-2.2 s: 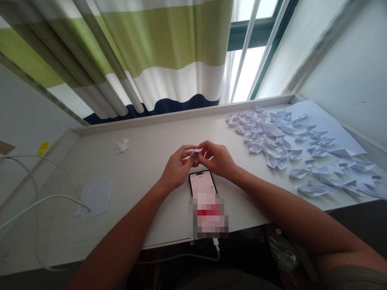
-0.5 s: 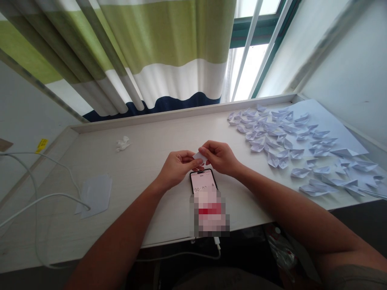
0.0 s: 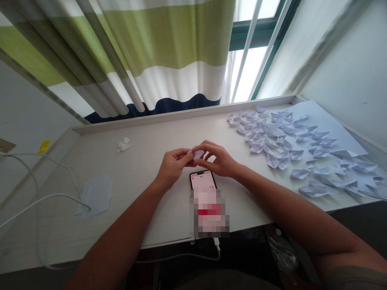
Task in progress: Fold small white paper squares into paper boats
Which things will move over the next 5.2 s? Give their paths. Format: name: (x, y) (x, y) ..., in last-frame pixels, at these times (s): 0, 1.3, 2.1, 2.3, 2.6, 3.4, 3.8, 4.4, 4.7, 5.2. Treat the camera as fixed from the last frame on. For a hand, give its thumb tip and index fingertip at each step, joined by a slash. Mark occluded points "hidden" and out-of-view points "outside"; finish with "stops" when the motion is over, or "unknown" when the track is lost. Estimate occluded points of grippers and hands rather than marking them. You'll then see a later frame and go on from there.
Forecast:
left hand: (199, 152)/(198, 153) (200, 152)/(191, 154) (199, 153)/(196, 157) (201, 156)/(198, 158) (196, 151)/(194, 152) (199, 154)/(193, 146) (197, 153)/(193, 151) (198, 153)/(192, 154) (200, 155)/(197, 153) (202, 160)/(200, 153)
right hand: (195, 161)/(191, 152) (196, 153)/(199, 149) (195, 153)/(197, 154) (195, 152)/(198, 155) (197, 150)/(194, 150) (197, 153)/(199, 150) (196, 153)/(196, 152) (197, 153)/(196, 152) (196, 153)/(196, 157) (196, 152)/(200, 159)

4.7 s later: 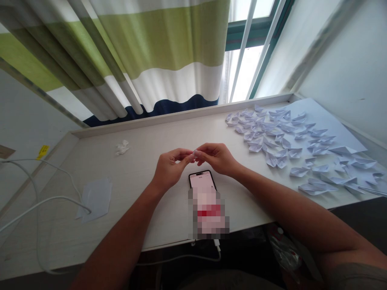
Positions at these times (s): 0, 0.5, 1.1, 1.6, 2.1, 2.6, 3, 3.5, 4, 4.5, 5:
left hand: (198, 156)/(195, 154) (200, 161)/(199, 154) (199, 159)/(198, 151) (193, 150)/(191, 151) (196, 151)/(192, 150) (196, 156)/(196, 160) (196, 153)/(196, 158) (193, 149)/(192, 152) (196, 156)/(193, 151) (192, 150)/(189, 148) (196, 154)/(191, 147)
right hand: (194, 154)/(194, 157) (194, 153)/(198, 160) (194, 156)/(196, 154) (196, 156)/(190, 156) (193, 153)/(194, 152) (195, 156)/(198, 160) (195, 152)/(198, 157) (197, 148)/(198, 152) (201, 145)/(205, 148) (196, 153)/(196, 149) (193, 156)/(196, 150)

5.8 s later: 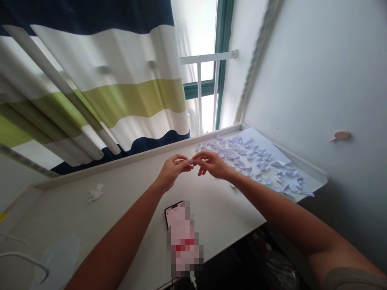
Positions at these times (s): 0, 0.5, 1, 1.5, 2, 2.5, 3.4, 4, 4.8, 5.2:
small white paper boat: (190, 162) (199, 157) (199, 156) (198, 159) stops
small white paper square: (60, 262) (60, 262) (60, 262) (60, 262) (60, 262) (60, 262) (61, 264) (88, 227) (171, 188) (171, 186)
left hand: (194, 160)/(188, 161) (202, 155)/(197, 155) (200, 154)/(196, 156) (195, 157)/(195, 157) (135, 191)/(137, 188) outside/(41, 286) outside/(50, 276) (61, 247)/(72, 242) (162, 189)/(161, 186) (164, 190)/(160, 179)
right hand: (192, 161)/(192, 161) (200, 158)/(198, 156) (199, 156)/(198, 155) (201, 157)/(199, 155) (150, 176)/(151, 177) outside/(58, 284) (64, 280)/(70, 278) (55, 234)/(62, 234) (173, 182)/(172, 184) (166, 183)/(170, 186)

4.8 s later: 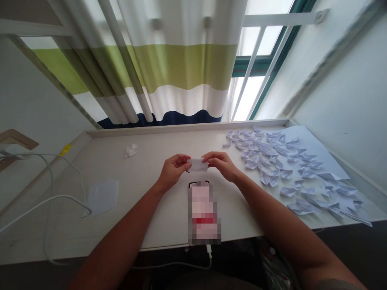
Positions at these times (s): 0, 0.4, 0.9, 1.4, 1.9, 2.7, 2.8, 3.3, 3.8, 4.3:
left hand: (193, 164)/(191, 160) (195, 165)/(190, 153) (197, 166)/(193, 173) (199, 168)/(196, 173) (199, 166)/(196, 172) (197, 166)/(192, 169) (199, 169)/(195, 167) (194, 166)/(196, 166) (196, 167)/(195, 166) (197, 168)/(194, 169)
right hand: (206, 159)/(203, 161) (199, 158)/(199, 163) (199, 159)/(199, 164) (201, 157)/(201, 164) (198, 160)/(199, 172) (196, 166)/(196, 169) (197, 164)/(196, 165) (200, 164)/(196, 167) (195, 170)/(195, 164) (195, 165)/(196, 170)

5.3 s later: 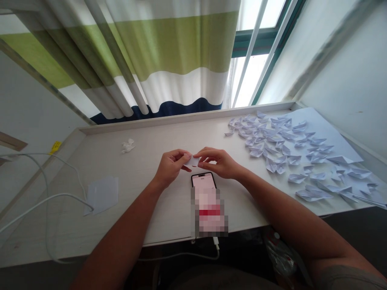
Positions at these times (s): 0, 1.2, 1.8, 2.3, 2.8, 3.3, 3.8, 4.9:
small white paper square: (193, 161) (198, 158) (200, 160) (202, 162) (204, 163) (201, 156) (203, 157) (200, 150)
left hand: (195, 155)/(193, 157) (199, 156)/(196, 154) (201, 160)/(198, 158) (204, 162)/(199, 160) (205, 164)/(201, 161) (201, 157)/(197, 156) (200, 158)/(199, 159) (198, 156)/(196, 152)
right hand: (198, 166)/(192, 160) (198, 157)/(198, 157) (199, 158)/(200, 158) (200, 157)/(204, 160) (201, 156)/(204, 161) (197, 157)/(198, 158) (196, 159)/(200, 162) (199, 158)/(197, 157)

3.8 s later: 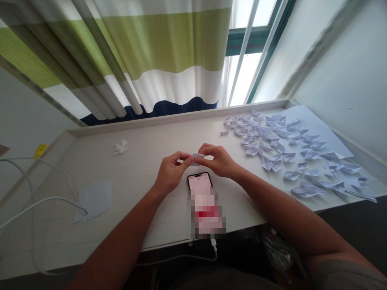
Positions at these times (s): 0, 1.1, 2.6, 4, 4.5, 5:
small white paper square: (198, 157) (194, 150) (197, 156) (192, 155) (194, 156) (192, 153)
left hand: (195, 158)/(194, 160) (193, 157)/(191, 153) (201, 163)/(197, 160) (194, 155)/(188, 157) (197, 160)/(193, 158) (193, 156)/(186, 151)
right hand: (191, 160)/(195, 163) (194, 159)/(192, 157) (193, 160)/(196, 150) (193, 159)/(194, 157) (191, 161)/(192, 155) (195, 155)/(197, 149)

